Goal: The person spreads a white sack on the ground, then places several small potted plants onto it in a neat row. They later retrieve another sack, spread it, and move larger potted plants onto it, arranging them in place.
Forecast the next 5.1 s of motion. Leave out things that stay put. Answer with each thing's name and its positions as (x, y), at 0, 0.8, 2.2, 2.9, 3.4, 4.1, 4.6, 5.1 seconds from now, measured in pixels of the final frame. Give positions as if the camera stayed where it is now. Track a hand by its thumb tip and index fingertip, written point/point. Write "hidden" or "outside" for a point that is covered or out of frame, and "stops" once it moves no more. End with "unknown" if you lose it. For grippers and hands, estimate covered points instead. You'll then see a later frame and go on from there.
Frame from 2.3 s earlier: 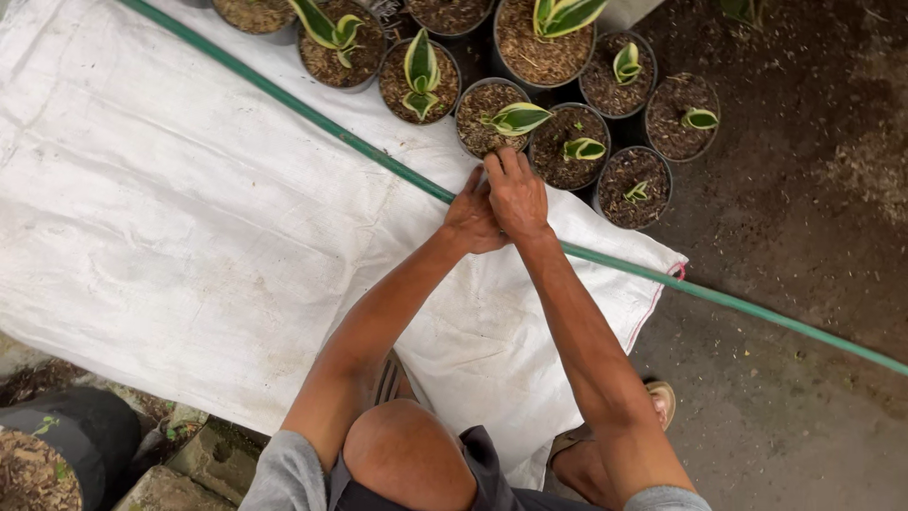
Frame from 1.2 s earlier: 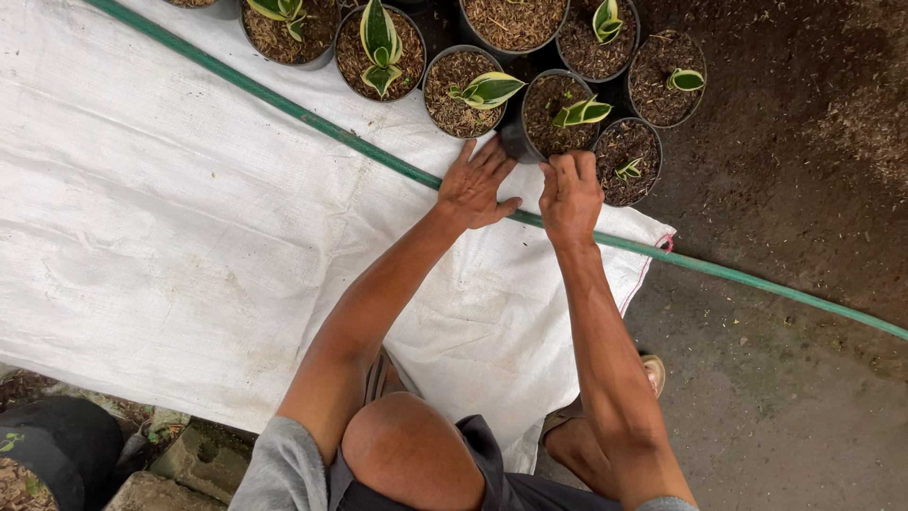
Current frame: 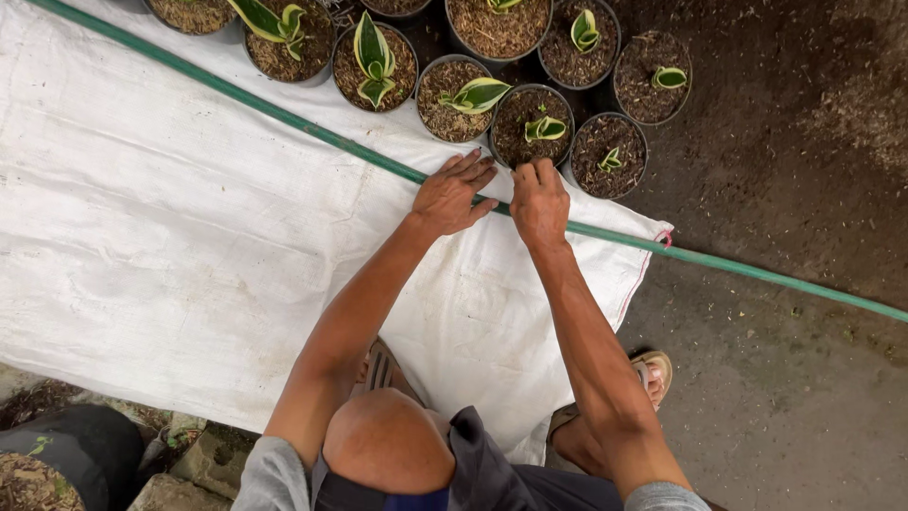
large flat white sack: (263, 227) (263, 227) (263, 227) (263, 227) (263, 227) (316, 242) (415, 310) (415, 310)
left hand: (494, 208)/(489, 174) (539, 238)/(539, 193) (547, 215)/(540, 202) (513, 166)/(513, 185) (510, 166)/(508, 183) (491, 222)/(480, 220) (551, 367)/(528, 351) (650, 305)/(648, 275)
right hand: (516, 180)/(519, 179) (641, 178)/(623, 166) (657, 175)/(639, 186) (665, 125)/(671, 116) (649, 190)/(656, 170) (639, 208)/(648, 204) (665, 146)/(647, 156) (687, 99)/(670, 80)

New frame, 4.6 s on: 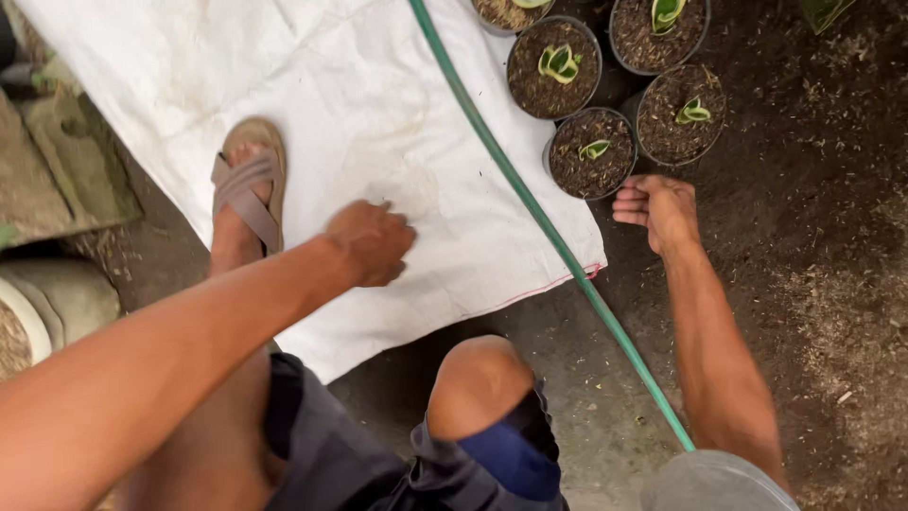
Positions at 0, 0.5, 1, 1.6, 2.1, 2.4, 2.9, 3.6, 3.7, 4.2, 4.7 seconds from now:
large flat white sack: (319, 128) (319, 128) (319, 128) (334, 156) (324, 158) (320, 157) (311, 175) (267, 226) stops
left hand: (400, 265)/(395, 242) (533, 307)/(552, 280) (530, 299)/(545, 281) (473, 328)/(476, 291) (413, 356)/(410, 319) (416, 359)/(415, 321) (364, 323)/(340, 290) (348, 323)/(306, 298) stops
right hand: (651, 176)/(633, 177) (702, 149)/(705, 124) (594, 234)/(603, 225) (593, 235)/(602, 233) (594, 235)/(604, 231) (595, 232)/(603, 230) (595, 237)/(604, 235) (515, 269)/(530, 238) (515, 268)/(529, 237) (499, 268)/(516, 240) (459, 296)/(485, 243)

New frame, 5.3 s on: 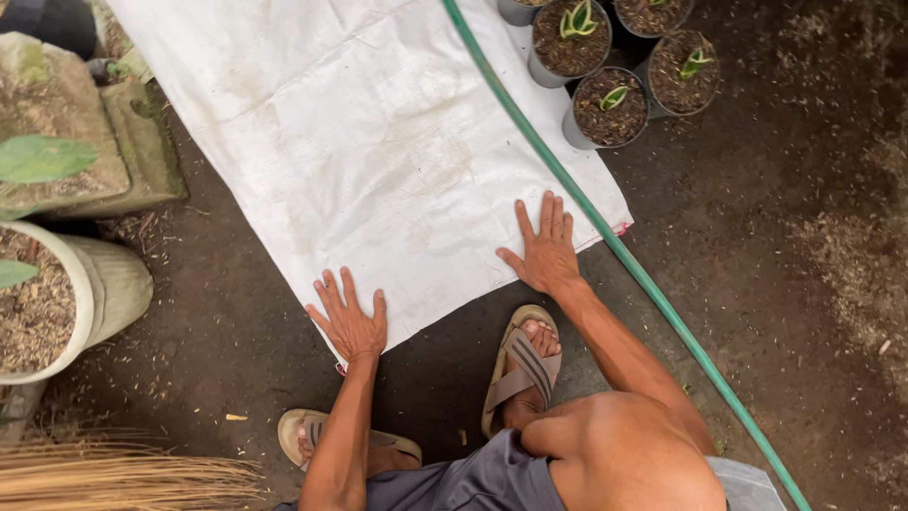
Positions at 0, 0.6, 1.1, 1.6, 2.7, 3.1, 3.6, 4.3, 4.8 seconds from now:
small pot with tiny sprout: (609, 108) (609, 108) (609, 108) (607, 112) (631, 112) (631, 112) hidden hidden hidden
small pot with short striped plant: (682, 74) (682, 74) (682, 70) (687, 67) (728, 66) (728, 66) hidden hidden hidden
left hand: (379, 292)/(341, 268) (382, 295)/(343, 268) (548, 179)/(537, 162) (582, 133)/(563, 121) unknown
right hand: (498, 250)/(521, 199) (505, 253)/(521, 206) (703, 101)/(697, 99) (701, 106)/(706, 100) outside unknown

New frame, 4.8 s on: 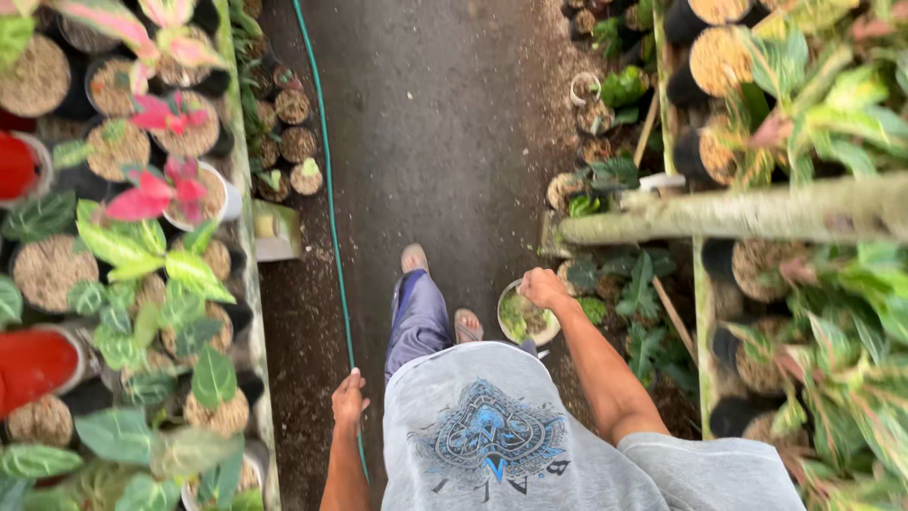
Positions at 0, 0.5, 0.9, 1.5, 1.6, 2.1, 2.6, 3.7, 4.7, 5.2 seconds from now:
left hand: (357, 362)/(357, 367) (298, 68)/(299, 83) outside outside outside outside outside outside outside outside
right hand: (522, 288)/(525, 289) (498, 142)/(498, 156) outside outside outside outside outside outside outside outside

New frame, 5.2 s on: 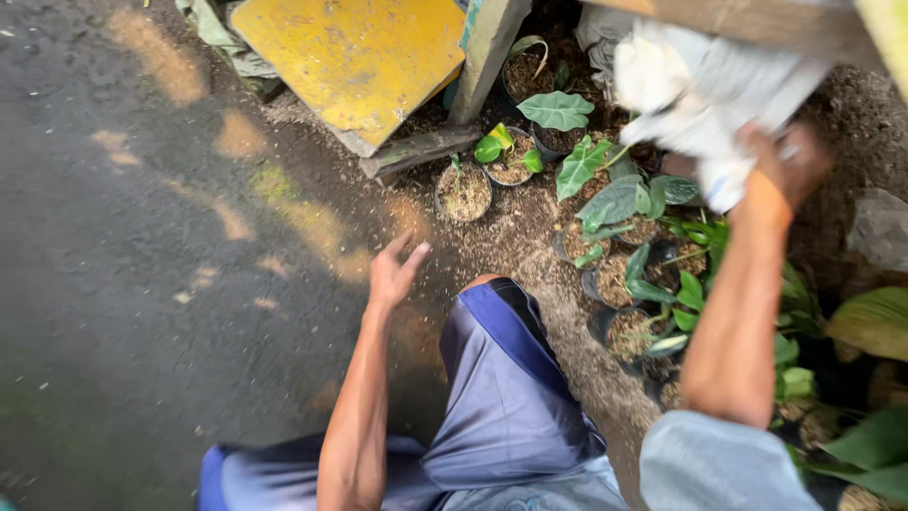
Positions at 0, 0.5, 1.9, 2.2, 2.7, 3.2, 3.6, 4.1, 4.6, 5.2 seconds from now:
crumpled white sack: (709, 99) (679, 463) outside (821, 372) (644, 94) outside hidden hidden hidden hidden
dirty grey sack: hidden hidden hidden hidden hidden (704, 13) (704, 13) outside outside outside
left hand: (428, 250)/(407, 232) outside/(522, 396) outside outside (355, 120)/(338, 88) (403, 80)/(395, 46) (404, 79)/(397, 43) (403, 76)/(395, 40) (401, 78)/(393, 42) (402, 87)/(395, 53)
right hand: (750, 136)/(784, 132) outside/(770, 502) outside outside/(860, 384) (746, 47)/(738, 46) outside outside outside outside (526, 88)/(533, 74)

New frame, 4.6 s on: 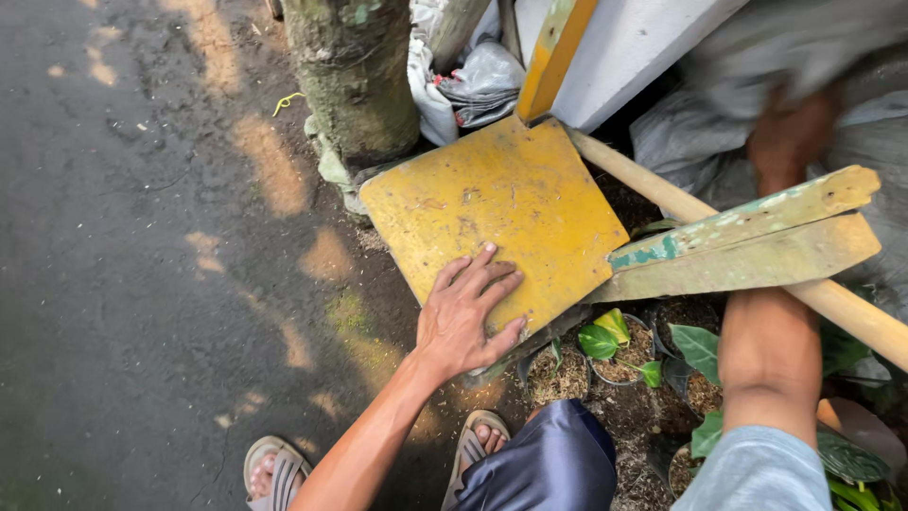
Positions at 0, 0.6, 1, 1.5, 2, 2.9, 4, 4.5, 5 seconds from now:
dirty grey sack: (773, 99) (736, 134) (736, 134) (736, 134) (736, 134) (736, 134) hidden hidden hidden
small folded white sack: (430, 97) (430, 97) (430, 97) (458, 49) (437, 96) hidden hidden hidden hidden
left hand: (519, 322)/(517, 275) (517, 329)/(515, 281) (482, 315)/(488, 300) (475, 306)/(481, 299) (477, 315)/(484, 307) outside/(106, 477) unknown
right hand: (766, 105)/(789, 98) (659, 331)/(667, 307) (451, 171)/(466, 149) (481, 48)/(488, 37) (456, 119)/(444, 101) (451, 394)/(475, 366) outside outside outside

